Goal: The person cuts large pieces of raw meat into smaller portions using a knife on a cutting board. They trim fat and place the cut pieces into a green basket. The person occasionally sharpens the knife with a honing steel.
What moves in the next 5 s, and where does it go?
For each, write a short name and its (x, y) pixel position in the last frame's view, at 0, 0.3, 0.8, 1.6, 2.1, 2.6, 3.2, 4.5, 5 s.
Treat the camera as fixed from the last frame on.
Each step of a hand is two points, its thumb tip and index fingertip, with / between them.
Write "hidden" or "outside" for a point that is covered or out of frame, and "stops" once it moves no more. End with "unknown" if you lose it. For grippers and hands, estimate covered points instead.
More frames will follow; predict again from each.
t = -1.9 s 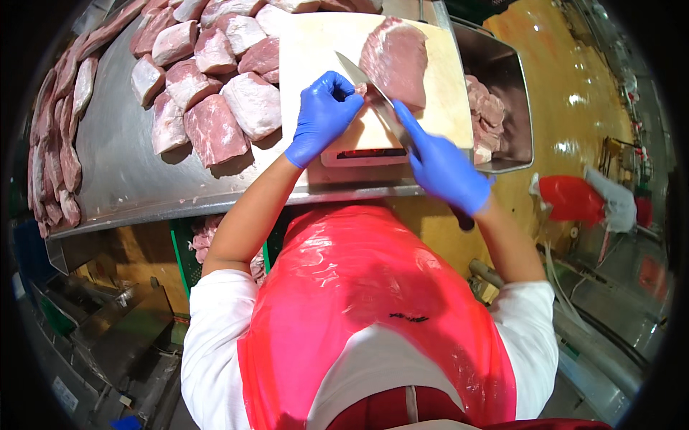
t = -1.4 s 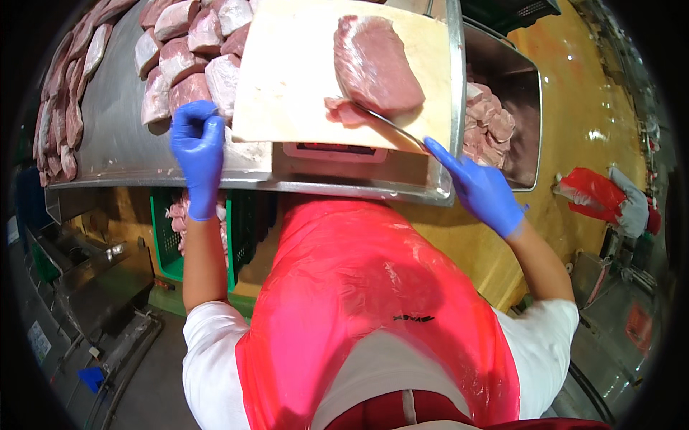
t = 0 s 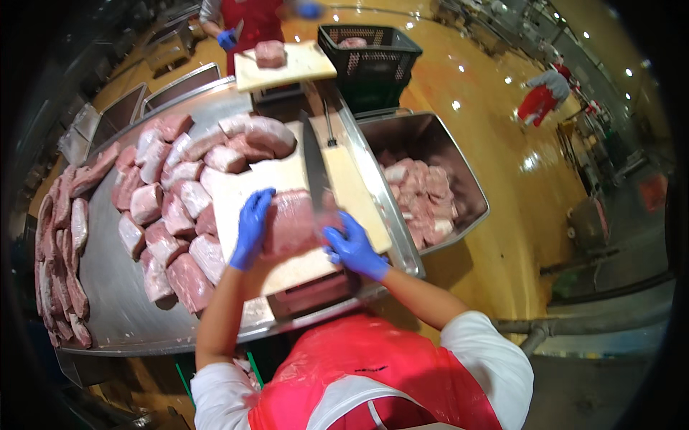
large black-handled knife: (319, 199) (436, 155) (449, 114) (286, 254) (282, 246) (248, 239) (352, 171) (457, 216) (421, 241)
honing steel: (327, 120) (327, 120) (327, 120) (327, 120) (327, 120) (327, 120) (327, 120) (431, 144) (462, 255)
left hand: (265, 202)/(269, 196) (277, 246)/(257, 223) (265, 257)/(257, 256) (271, 261)/(267, 261) (272, 269)/(267, 261) (262, 291)/(257, 287) (190, 311)/(183, 298) (412, 188)/(429, 178) (420, 334)/(438, 328)
right hand: (326, 231)/(328, 217) (432, 159)/(428, 165) (442, 114)/(438, 112) (328, 281)/(298, 253) (325, 282)/(300, 249) (279, 265)/(254, 232) (355, 204)/(361, 171) (454, 241)/(449, 254) (449, 269)/(458, 265)

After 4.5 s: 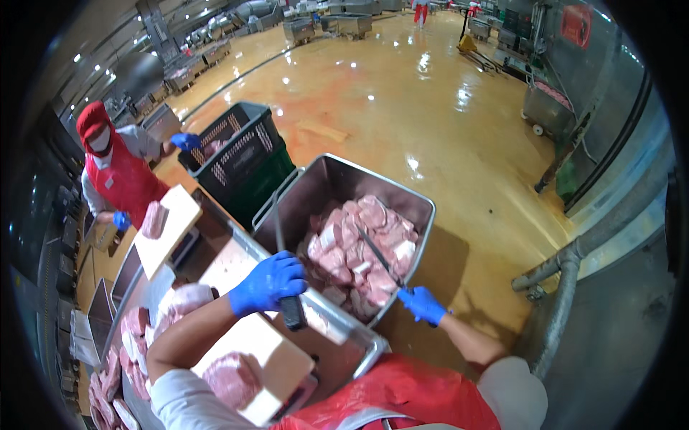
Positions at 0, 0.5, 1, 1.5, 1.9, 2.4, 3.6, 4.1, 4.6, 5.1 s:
large black-handled knife: (385, 264) (313, 369) (353, 335) (313, 346) (391, 320) (442, 261) (235, 313) (245, 356) (227, 382) (300, 381)
honing steel: (282, 249) (351, 369) (329, 396) (333, 385) (311, 382) (285, 272) hidden hidden (213, 287) (213, 287)
lean pink pork loin piece: (231, 382) (231, 382) (231, 382) (231, 382) (231, 382) (231, 382) (231, 382) (240, 369) (224, 386) (228, 383)
left hand: (294, 305)/(299, 289) outside outside outside outside/(362, 429) (304, 291)/(305, 278) (222, 427)/(211, 420) (209, 346)/(213, 336) (264, 404)/(250, 399) (242, 409)/(231, 409)
right hand: (395, 294)/(402, 304) (352, 383)/(378, 356) (379, 351)/(409, 328) (368, 360)/(388, 347) (404, 335)/(433, 319) (454, 273)/(470, 285) (247, 322)/(250, 322) (249, 364)/(253, 365) (255, 389)/(228, 373) (338, 370)/(298, 372)

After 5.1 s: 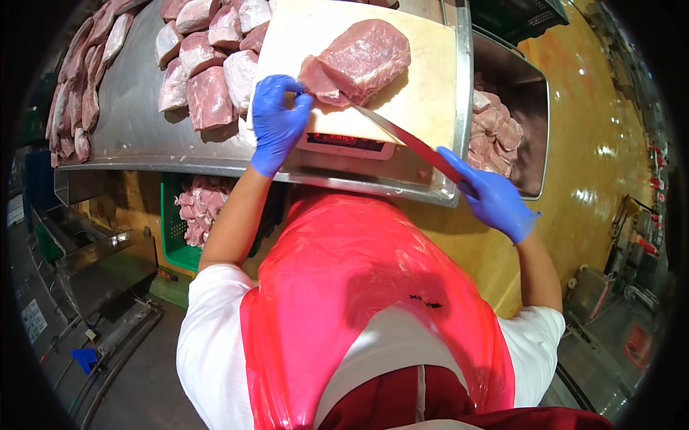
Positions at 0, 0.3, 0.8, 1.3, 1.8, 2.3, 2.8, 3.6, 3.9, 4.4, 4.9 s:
large black-handled knife: (422, 148) (362, 74) (396, 124) (360, 113) (452, 116) (458, 83) (459, 130) (392, 141) (425, 90) (491, 73) (421, 69)
lean pink pork loin piece: (364, 61) (364, 61) (364, 61) (364, 61) (364, 61) (364, 61) (336, 79) (331, 65) (318, 61) stops
thin pink meat strip: (320, 82) (325, 82) (297, 77) (333, 80) (295, 28) hidden hidden hidden hidden hidden hidden
left hand: (308, 95)/(302, 82) (322, 100)/(313, 84) (291, 84)/(284, 61) (312, 77)/(311, 68) (303, 37)/(302, 34) (234, 136)/(230, 115) (348, 52)/(327, 35) (359, 79)/(370, 43) (367, 40)/(396, 51) (438, 100)/(441, 92) (210, 143)/(203, 129)
right hand: (461, 186)/(443, 144) (380, 110)/(382, 60) (449, 178)/(424, 130) (383, 155)/(372, 103) (449, 156)/(466, 111) (448, 101)/(477, 72) (442, 159)/(468, 130) (385, 167)/(409, 133) (431, 129)/(423, 88) (484, 95)/(502, 71) (419, 93)/(416, 90)

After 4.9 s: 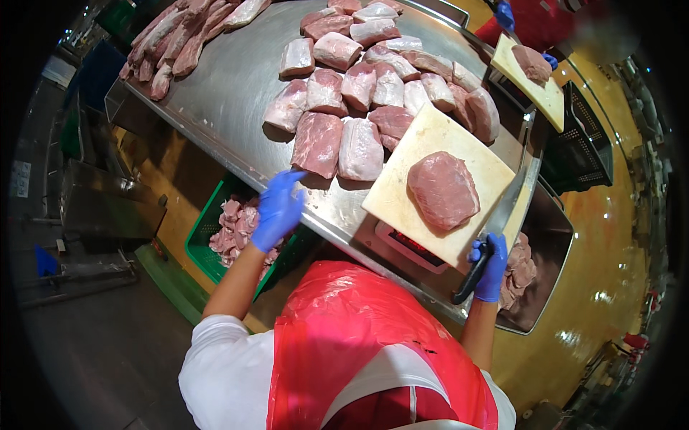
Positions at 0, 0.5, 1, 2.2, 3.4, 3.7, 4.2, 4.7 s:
large black-handled knife: (498, 218) (542, 302) (528, 228) (464, 218) (483, 185) (460, 185) (495, 216) (468, 177)
marbled pink pork loin piece: (317, 143) (317, 143) (306, 138) (465, 176) (458, 184) (465, 193) (467, 201) (438, 187)
left hand: (310, 189)/(310, 172) (442, 178)/(440, 157) (306, 140)/(305, 130) (436, 220)/(440, 214) (460, 224)/(447, 219) (441, 225)/(432, 223) (447, 255)/(458, 241) (406, 216)/(420, 202)
right hand: (489, 236)/(487, 232) (546, 291)/(537, 281) (522, 236)/(509, 226) (480, 247)/(477, 212) (478, 212)/(491, 182) (463, 203)/(468, 165) (504, 239)/(509, 207) (465, 192)/(476, 159)

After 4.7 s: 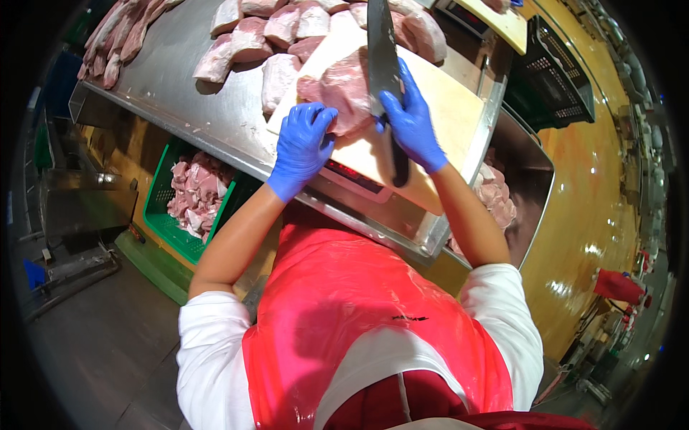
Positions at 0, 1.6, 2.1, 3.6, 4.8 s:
large black-handled knife: (385, 81) (394, 115) (371, 139) (481, 121) (379, 157)
marbled pink pork loin piece: (344, 92) (351, 84) (351, 84) (401, 112) (405, 117)
pork end slice: hidden (334, 141) (330, 128) hidden hidden
left hand: (326, 136)/(334, 116) (313, 133)/(330, 107) (314, 126)/(312, 115) (365, 126)/(372, 97) (348, 119)/(350, 108)
right hand: (383, 97)/(395, 62) (406, 167)/(406, 116) (406, 182)/(378, 132) (474, 120)/(469, 118) (393, 231)/(388, 174)

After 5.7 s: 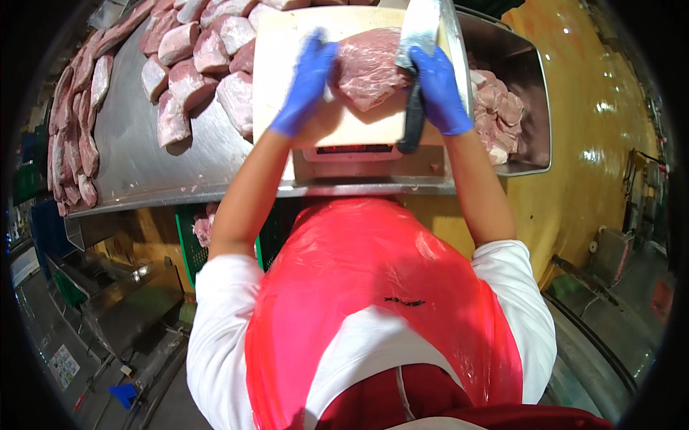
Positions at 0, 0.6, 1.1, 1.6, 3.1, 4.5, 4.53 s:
large black-handled knife: (417, 48) (377, 89) (364, 49) (338, 64) (561, 126) (374, 78) (370, 77)
marbled pink pork loin piece: (370, 69) (377, 52) (378, 50) (378, 50) (378, 50) hidden hidden
pork loin piece with white fat cap: (237, 103) (237, 103) (237, 103) (237, 103) (237, 102) (374, 66) (374, 66)
left hand: (328, 66)/(316, 41) (348, 87)/(346, 80) (337, 81)/(327, 76) (333, 83)/(326, 79) (248, 93)/(230, 85) (326, 146)/(330, 135) (334, 138)/(339, 127)
right hand: (416, 53)/(411, 50) (402, 125)/(393, 79) (375, 67)/(382, 24) (382, 111)/(355, 62) (556, 114)/(547, 109) (421, 114)/(424, 110) (417, 109)/(420, 105)

